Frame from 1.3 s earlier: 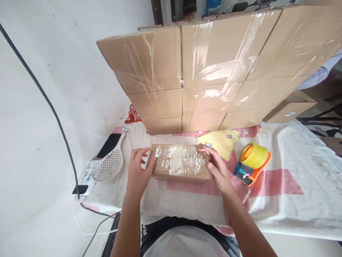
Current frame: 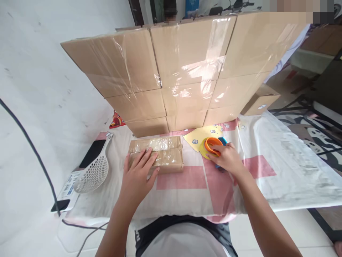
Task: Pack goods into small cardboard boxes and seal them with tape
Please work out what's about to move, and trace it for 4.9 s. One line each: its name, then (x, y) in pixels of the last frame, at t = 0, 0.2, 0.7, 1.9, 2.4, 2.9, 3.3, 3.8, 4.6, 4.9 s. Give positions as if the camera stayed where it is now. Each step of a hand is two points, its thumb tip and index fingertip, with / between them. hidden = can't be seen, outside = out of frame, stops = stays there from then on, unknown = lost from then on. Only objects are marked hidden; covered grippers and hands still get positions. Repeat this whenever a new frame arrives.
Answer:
orange and blue tape dispenser with yellow roll: (216, 149) (218, 149) (216, 156) (225, 152) (236, 152) (235, 152) (227, 157) (237, 158) (250, 189) (250, 159)
strip of clear tape: hidden hidden hidden hidden (228, 174) (229, 174) (226, 178) (246, 179) (214, 183) (199, 179)
left hand: (156, 168)/(158, 154) (156, 167)/(157, 154) (205, 179)/(204, 175) (224, 169)/(219, 170) (224, 181)/(215, 183) (223, 178)/(220, 186) (218, 175)/(219, 182) (234, 178)/(239, 184) (210, 180)/(213, 186) (194, 177)/(197, 178)
right hand: (208, 152)/(211, 153) (205, 152)/(214, 158) (220, 151)/(214, 153) (232, 154)/(223, 157) (250, 147)/(235, 151) (230, 145)/(233, 143) (231, 143)/(225, 144) (245, 142)/(237, 144) (259, 163)/(248, 166) (256, 155)/(255, 149)

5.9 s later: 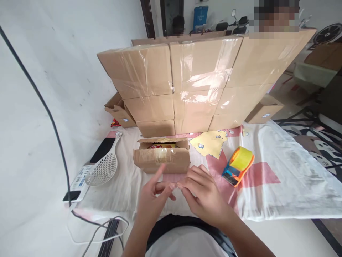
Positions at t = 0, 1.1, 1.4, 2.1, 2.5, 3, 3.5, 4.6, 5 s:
small taped cardboard box: (162, 156) (164, 155) (164, 155) (163, 155) (161, 153) (161, 153) (161, 153) (167, 151) (166, 149)
strip of clear tape: (176, 186) (166, 145) (165, 145) (164, 145) (164, 145) (164, 145) (164, 145) hidden hidden
small sticker: (201, 146) (201, 146) (201, 146) (201, 146) (201, 146) (201, 146) (203, 142) (184, 152) (184, 151)
left hand: (168, 179)/(162, 167) (158, 154)/(162, 147) (165, 157)/(163, 147) (170, 165)/(173, 154) (169, 164)/(174, 156) (167, 165)/(172, 158) (168, 165)/(172, 157) (157, 151)/(157, 144) (155, 151)/(156, 144)
right hand: (189, 185)/(185, 191) (176, 146)/(177, 151) (176, 145)/(176, 149) (173, 144)/(178, 127) (200, 132)/(200, 131) (204, 147)/(200, 144) (207, 144)/(204, 143) (185, 151)/(187, 154) (185, 151)/(187, 152)

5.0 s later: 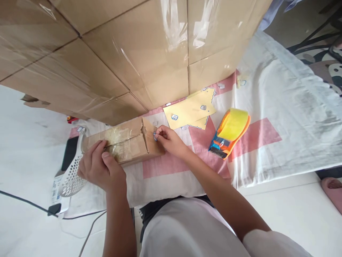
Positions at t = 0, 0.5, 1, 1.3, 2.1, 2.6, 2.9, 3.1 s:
small taped cardboard box: (124, 143) (119, 143) (115, 145) (114, 148) (235, 90) (319, 51) (280, 17) (280, 17)
right hand: (156, 135)/(160, 135) (160, 148)/(150, 139) stops

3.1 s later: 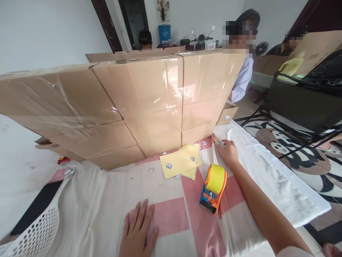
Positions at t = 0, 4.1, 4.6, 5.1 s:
small cardboard box with notched flaps: (58, 149) outside outside (120, 243)
left hand: (150, 226)/(153, 206) outside outside outside

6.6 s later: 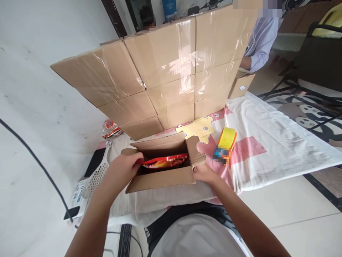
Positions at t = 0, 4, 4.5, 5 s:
red snack packet: (165, 161) (170, 166) (173, 167) (172, 163)
left hand: (136, 163)/(142, 164) (156, 163)/(158, 166) (162, 163)/(164, 169) (166, 160)/(167, 165)

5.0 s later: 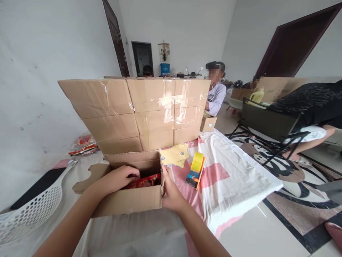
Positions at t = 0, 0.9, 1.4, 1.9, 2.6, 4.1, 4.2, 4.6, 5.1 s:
orange and blue tape dispenser with yellow roll: (196, 170) (196, 170) (196, 170) (196, 170) hidden (183, 159) stops
small cardboard box with notched flaps: (128, 184) (130, 186) (131, 187) (133, 184) (122, 175) (115, 171) stops
left hand: (139, 178)/(138, 185) (132, 172)/(131, 176) (104, 208)/(84, 184) (112, 176)/(102, 169) (138, 175)/(133, 166) (180, 166)/(180, 167) (179, 166)/(180, 167) (181, 169)/(180, 165) (182, 172)/(179, 165)
right hand: (150, 204)/(162, 163) (151, 201)/(162, 163) (159, 181)/(155, 178) (161, 170)/(154, 161) unknown

